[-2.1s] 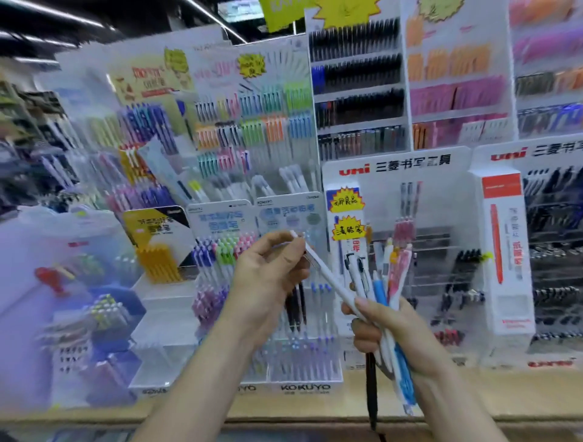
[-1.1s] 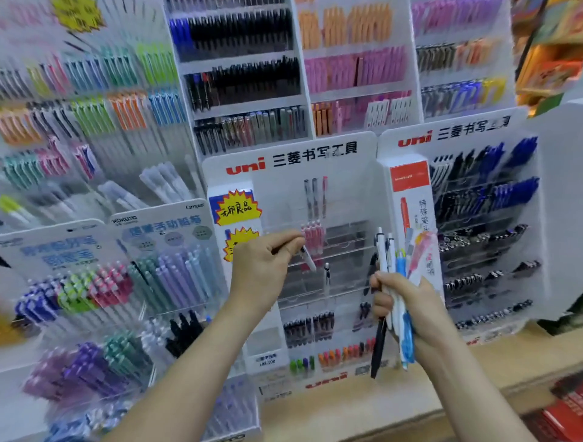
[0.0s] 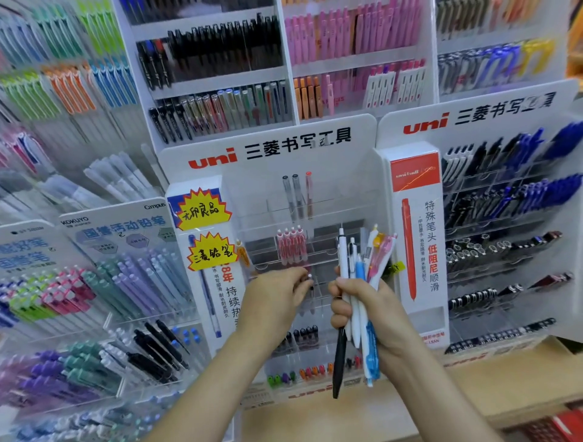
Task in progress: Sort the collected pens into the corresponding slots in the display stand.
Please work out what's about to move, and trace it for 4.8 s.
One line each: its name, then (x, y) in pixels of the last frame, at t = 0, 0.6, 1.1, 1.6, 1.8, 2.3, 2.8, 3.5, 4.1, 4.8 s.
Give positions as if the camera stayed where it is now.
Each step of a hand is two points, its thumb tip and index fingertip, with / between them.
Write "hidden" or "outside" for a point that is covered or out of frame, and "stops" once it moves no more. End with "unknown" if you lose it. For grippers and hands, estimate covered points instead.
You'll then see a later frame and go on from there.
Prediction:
white pen with black clip: (345, 278) (307, 251) (284, 263) (291, 270) (295, 276) (300, 282) (298, 284) stops
white pen with black clip: (354, 287) (355, 317) (366, 300) (365, 298) (357, 302) (345, 304) (331, 300) (266, 242) (275, 270) (283, 289)
blue and white pen: (366, 319) (374, 334) (379, 326) (377, 323) (368, 325) (361, 329) (359, 336) (365, 327) (359, 322) (348, 322)
orange and white pen: (370, 255) (360, 254) (380, 256) (382, 255) (371, 257) (358, 258) (341, 259) (358, 249) (361, 249) (346, 247)
clear gray capped pen: hidden (347, 259) (354, 256) (361, 254) (363, 253) (348, 255) (330, 258) (351, 252) (355, 250) (340, 247)
pink and white pen: (376, 266) (367, 272) (386, 269) (386, 268) (376, 272) (365, 272) (348, 276) (362, 275) (364, 275) (351, 271)
pink and white pen: (384, 264) (375, 289) (394, 266) (395, 266) (383, 269) (372, 270) (355, 276) (370, 275) (371, 275) (359, 279)
black pen: (342, 342) (360, 365) (357, 340) (354, 339) (349, 341) (342, 347) (347, 366) (356, 349) (350, 342) (342, 340)
left hand: (310, 277)/(307, 270) (283, 216)/(283, 207) (296, 251)/(285, 237) (303, 265)/(296, 250) (304, 279)/(303, 263) (308, 280)/(303, 275) (327, 262)/(324, 249) (254, 229)/(251, 207) (276, 272)/(284, 262) (291, 284)/(289, 275)
right hand: (327, 281)/(334, 276) (335, 301)/(332, 300) (346, 289)/(352, 289) (343, 290)/(351, 286) (331, 290)/(342, 289) (327, 299)/(324, 286) (320, 310)/(313, 297) (329, 287)/(335, 292) (331, 284)/(339, 293) (320, 276)/(325, 291)

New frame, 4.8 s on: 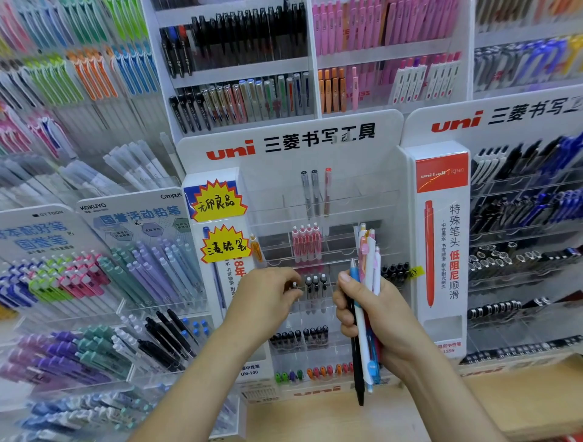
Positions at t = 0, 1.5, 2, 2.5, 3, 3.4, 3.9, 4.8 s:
blue and white pen: (363, 326) (342, 322) (329, 303) (314, 286) (301, 266) (275, 250) (329, 183) (342, 229)
orange and white pen: (364, 248) (369, 247) (343, 256) (366, 257) (369, 269) (373, 270) (418, 245) (403, 250)
pink and white pen: (369, 273) (373, 272) (359, 297) (368, 290) (376, 296) (388, 302) (426, 284) (412, 286)
pink and white pen: (377, 283) (379, 268) (373, 311) (376, 306) (386, 308) (393, 291) (434, 288) (421, 291)
black pen: (356, 344) (330, 345) (366, 360) (349, 344) (367, 347) (366, 335) (401, 308) (392, 312)
left hand: (304, 283)/(302, 273) (351, 318)/(350, 273) (338, 313)/(320, 245) (307, 300)/(315, 283) (273, 248)/(273, 231) (247, 220)/(256, 188) (318, 181)/(328, 150) (341, 222)/(348, 210)
right hand: (336, 277)/(340, 293) (350, 251)/(339, 271) (326, 295)/(327, 296) (336, 274)/(338, 276) (345, 281)/(344, 285) (357, 278)/(341, 268) (398, 255)/(385, 247) (386, 260)/(371, 252)

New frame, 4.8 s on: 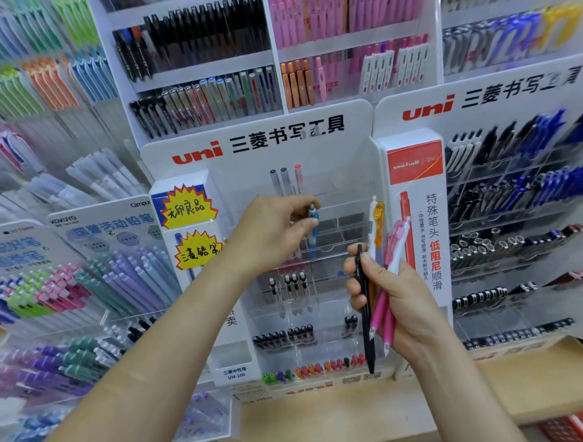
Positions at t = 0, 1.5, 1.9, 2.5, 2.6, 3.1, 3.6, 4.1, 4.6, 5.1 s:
orange and white pen: (374, 246) (278, 191) (216, 206) (238, 250) (238, 250) (241, 255) (235, 256) (227, 257) stops
clear gray capped pen: hidden (340, 245) (325, 241) (314, 246) (312, 246) (308, 244) (285, 261) (216, 153) (241, 162) (271, 187)
pink and white pen: (384, 283) (355, 278) (339, 282) (328, 282) (327, 283) (325, 287) (314, 298) (341, 283) (352, 275) (353, 276)
pink and white pen: (394, 287) (366, 284) (347, 283) (337, 286) (335, 286) (333, 289) (324, 299) (350, 287) (362, 274) (363, 264)
black pen: (365, 310) (353, 313) (333, 316) (321, 320) (320, 321) (315, 321) (312, 346) (336, 321) (343, 312) (341, 299)
left hand: (313, 220)/(321, 207) (240, 150)/(244, 139) (209, 187)/(204, 153) (235, 226)/(244, 223) (236, 224)/(245, 221) (239, 230)/(244, 235) (278, 229)/(291, 210) (184, 114)/(172, 99) (242, 142)/(229, 124) (272, 166)/(265, 155)
right hand: (357, 257)/(343, 249) (325, 262)/(312, 262) (311, 260)/(302, 265) (299, 263)/(289, 270) (298, 262)/(286, 270) (296, 261)/(277, 269) (277, 285)/(258, 290) (311, 260)/(292, 262) (325, 250)/(304, 253) (321, 253)/(302, 233)

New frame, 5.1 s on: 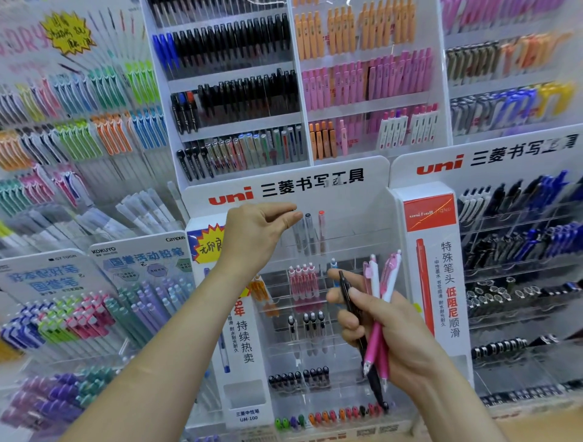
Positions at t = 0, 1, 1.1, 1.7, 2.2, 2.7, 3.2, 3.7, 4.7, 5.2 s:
pink and white pen: (374, 319) (370, 312) (366, 310) (328, 266) (273, 267) (302, 246) (314, 252) (319, 270) (322, 282) (322, 282)
pink and white pen: (383, 308) (380, 310) (374, 310) (377, 326) (378, 315) (388, 309) (355, 252) (355, 249) (372, 306) (298, 241)
black pen: (363, 342) (351, 316) (351, 325) (364, 353) (398, 348) (421, 352) (362, 251) (359, 244) (373, 329) (387, 293)
left hand: (298, 211)/(293, 201) (351, 254)/(355, 243) (357, 264)/(366, 244) (309, 235)/(312, 220) (276, 242)/(270, 224) (295, 226)/(288, 200) (317, 238)/(316, 209) (330, 254)/(328, 249) (342, 255)/(348, 230) (265, 196)/(266, 173)
right hand: (344, 295)/(325, 274) (338, 295)/(318, 278) (332, 299)/(315, 294) (341, 294)/(309, 299) (367, 291)/(364, 298) (377, 311)/(387, 312) (330, 253)/(334, 252) (342, 246)/(350, 261) (347, 235)/(309, 242) (360, 253)/(355, 254)

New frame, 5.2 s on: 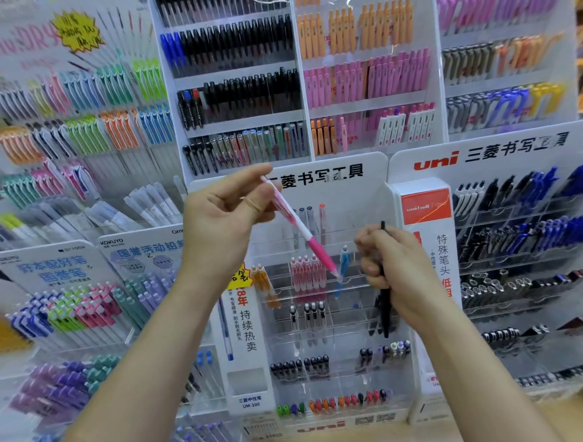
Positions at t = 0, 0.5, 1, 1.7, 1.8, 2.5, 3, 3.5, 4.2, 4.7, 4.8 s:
pink and white pen: (302, 227) (319, 228) (329, 257) (329, 271) stops
black pen: (384, 281) (357, 242) (364, 236) (369, 260) (361, 261) (385, 274) (393, 300) (339, 315) outside outside outside
left hand: (270, 186)/(270, 165) (319, 208)/(315, 179) (332, 242)/(333, 223) (333, 254)/(338, 244) (332, 253)/(335, 240) (350, 310)/(365, 292) (359, 337)/(372, 326) (327, 338)/(340, 325) outside outside outside
right hand: (359, 243)/(355, 244) (338, 241)/(338, 251) (341, 237)/(343, 240) (386, 213)/(367, 229) (381, 223)/(369, 229) (405, 244)/(396, 233) (419, 265)/(412, 259) (374, 269)/(354, 272) outside outside outside

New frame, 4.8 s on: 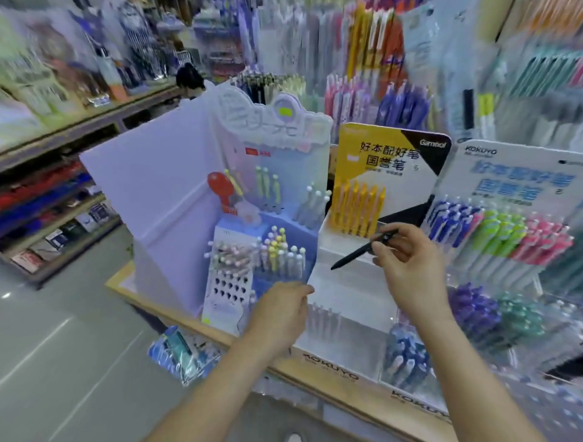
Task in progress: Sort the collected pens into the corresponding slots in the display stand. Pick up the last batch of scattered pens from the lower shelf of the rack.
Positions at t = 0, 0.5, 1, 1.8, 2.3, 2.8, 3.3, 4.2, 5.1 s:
black pen: (363, 250) (322, 246) (307, 249) (318, 254) hidden hidden hidden hidden hidden
left hand: (304, 293)/(313, 282) (297, 290)/(309, 286) (324, 235)/(326, 239) (426, 322)/(433, 325) outside outside outside (526, 441)/(506, 415) outside
right hand: (374, 244)/(376, 232) (333, 254)/(332, 240) (321, 254)/(330, 245) outside/(519, 429) outside outside outside outside outside

